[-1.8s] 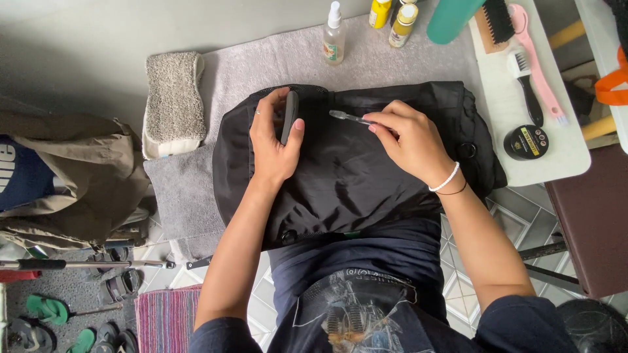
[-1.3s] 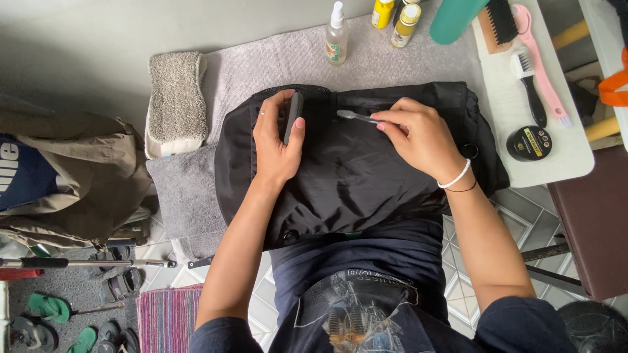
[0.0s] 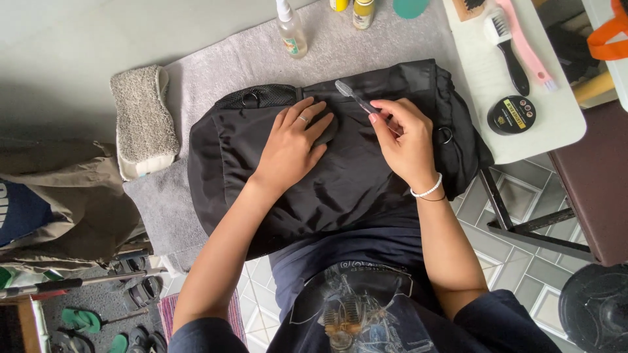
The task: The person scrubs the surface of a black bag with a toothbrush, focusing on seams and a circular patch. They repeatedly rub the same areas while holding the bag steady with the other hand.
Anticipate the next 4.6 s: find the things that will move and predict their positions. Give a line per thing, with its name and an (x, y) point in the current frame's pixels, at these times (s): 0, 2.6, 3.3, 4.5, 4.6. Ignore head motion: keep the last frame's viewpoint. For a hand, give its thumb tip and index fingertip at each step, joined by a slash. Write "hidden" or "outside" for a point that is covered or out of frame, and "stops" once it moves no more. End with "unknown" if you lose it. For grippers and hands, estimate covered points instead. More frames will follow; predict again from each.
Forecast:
clear gray toothbrush: (367, 106) hidden (365, 126) (373, 106) (376, 104)
round dark gray sponge pad: (318, 126) (276, 131) (280, 128) stops
left hand: (321, 146)/(329, 119) (278, 141)/(280, 117) (282, 136)/(282, 112) (285, 146)/(285, 115) (285, 144)/(287, 113)
right hand: (375, 115)/(371, 104) outside (378, 130)/(368, 122) (382, 117)/(376, 108) (385, 112)/(381, 103)

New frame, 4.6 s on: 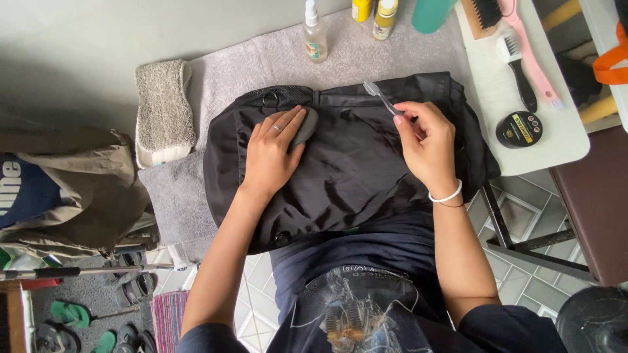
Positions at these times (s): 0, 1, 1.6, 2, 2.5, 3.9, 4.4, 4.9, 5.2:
clear gray toothbrush: (391, 108) (408, 99) (408, 102) hidden hidden (438, 113) (431, 108) (427, 104) (431, 102)
round dark gray sponge pad: (300, 126) (371, 133) (337, 129) (340, 130) (339, 129) (370, 124) (341, 130) (312, 120) (307, 118)
left hand: (301, 141)/(306, 111) (359, 133)/(374, 115) (329, 135)/(340, 115) (340, 145)/(344, 116) (341, 141)/(341, 113) (358, 137)/(377, 107) (337, 137)/(348, 120) (305, 128)/(314, 107) (304, 123)/(306, 102)
right hand: (400, 116)/(396, 107) (415, 108)/(411, 99) (419, 105)/(413, 97) outside/(551, 16) (507, 8)/(499, 13) (444, 122)/(441, 111) (435, 112)/(433, 105) (437, 110)/(430, 101) unknown

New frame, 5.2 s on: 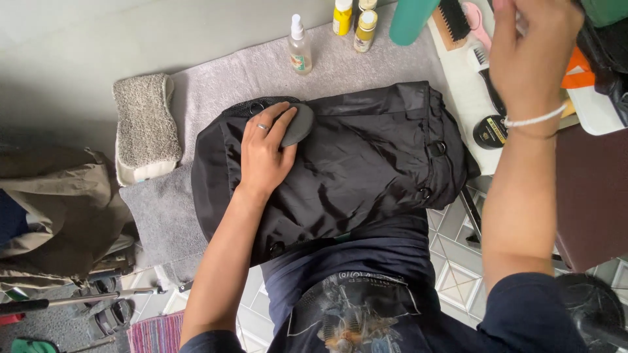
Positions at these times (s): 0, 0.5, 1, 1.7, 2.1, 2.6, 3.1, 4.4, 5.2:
clear gray toothbrush: (412, 106) (418, 103) (424, 99) (408, 141) (416, 143) (423, 152) (439, 113) (434, 93) (416, 104)
round dark gray sponge pad: (295, 125) (285, 121) (284, 120) (288, 123) (288, 123) (290, 124) (382, 141) (369, 143) (265, 152)
left hand: (292, 129)/(294, 109) (284, 124)/(284, 106) (280, 123)/(284, 102) (282, 126)/(288, 107) (283, 126)/(288, 108) (286, 129)/(292, 109) (370, 143)/(388, 122) (364, 147)/(376, 134) (253, 167)/(264, 139)

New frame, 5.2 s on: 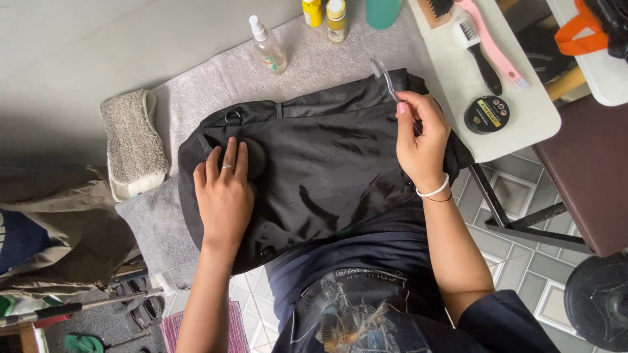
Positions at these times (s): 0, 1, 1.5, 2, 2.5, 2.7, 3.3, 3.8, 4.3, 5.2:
clear gray toothbrush: (394, 95) (391, 51) (389, 25) (304, 160) (315, 164) (320, 167) (332, 170) (340, 158) (338, 161) (327, 147)
round dark gray sponge pad: (245, 159) (234, 172) (217, 172) (211, 172) (214, 172) (215, 172) (221, 171) stops
left hand: (235, 175)/(243, 146) (234, 184)/(225, 157) (221, 177)/(212, 157) (216, 176)/(205, 156) (219, 177)/(209, 156) (219, 177)/(209, 156) (224, 179)/(214, 158) stops

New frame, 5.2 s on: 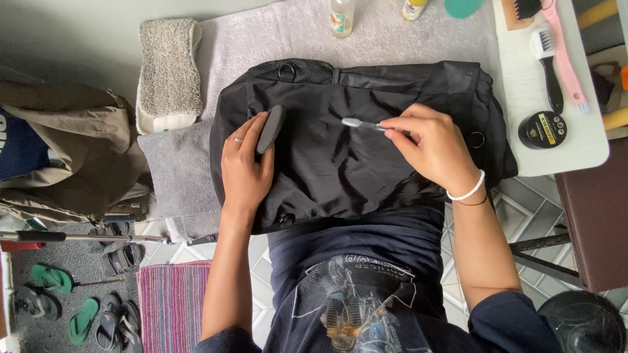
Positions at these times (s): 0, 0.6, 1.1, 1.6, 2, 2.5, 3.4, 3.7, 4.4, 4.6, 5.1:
clear gray toothbrush: (381, 127) (374, 127) (363, 116) (355, 126) (383, 131) (391, 92) stops
round dark gray sponge pad: (270, 128) (271, 128) (272, 128) (272, 128) (276, 130) (356, 129) (300, 117) (342, 147) (302, 123) (356, 145) (305, 153)
left hand: (269, 138)/(267, 113) (268, 138)/(267, 113) (269, 136)/(267, 113) (270, 136)/(267, 113) (275, 138)/(272, 112) (343, 147)/(366, 115) (306, 129)/(317, 106) (338, 158)/(355, 141) (296, 139)/(312, 109) (348, 150)/(370, 130) (301, 167)/(317, 147)
right hand: (395, 132)/(384, 126) (388, 130)/(377, 124) (372, 126)/(361, 123) (368, 128)/(357, 125) (392, 138)/(381, 135) (398, 101)/(396, 90) (395, 106)/(391, 95) stops

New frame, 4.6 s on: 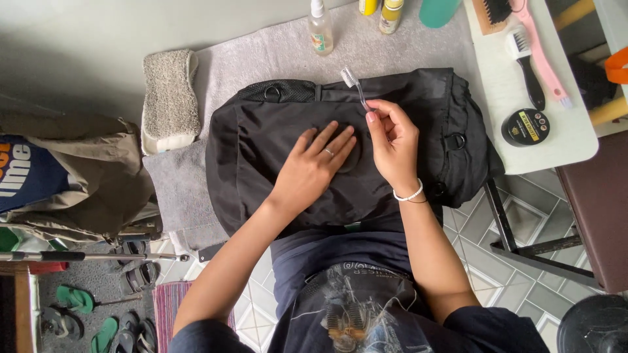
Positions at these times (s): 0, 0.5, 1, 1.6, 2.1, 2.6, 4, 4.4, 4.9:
clear gray toothbrush: (364, 103) (366, 102) (363, 106) (366, 150) (362, 129) (376, 152) (383, 129) (392, 157) (406, 89)
round dark gray sponge pad: (339, 151) (294, 162) (284, 125) (314, 117) (315, 117) (316, 117) (315, 117) (315, 117) (370, 133)
left hand: (332, 157)/(351, 136) (290, 176)/(305, 156) (282, 132)/(292, 113) (330, 134)/(317, 99) (329, 136)/(317, 98) (326, 134)/(320, 98) (333, 139)/(323, 98) (332, 138)/(323, 98) (355, 142)/(378, 114)
right hand: (371, 112)/(367, 101) (374, 114)/(369, 104) (374, 112)/(364, 104) (374, 155)/(362, 144) (373, 135)/(356, 126) (387, 158)/(369, 149) (393, 135)/(377, 124) (401, 158)/(385, 152) (409, 102)/(405, 82)

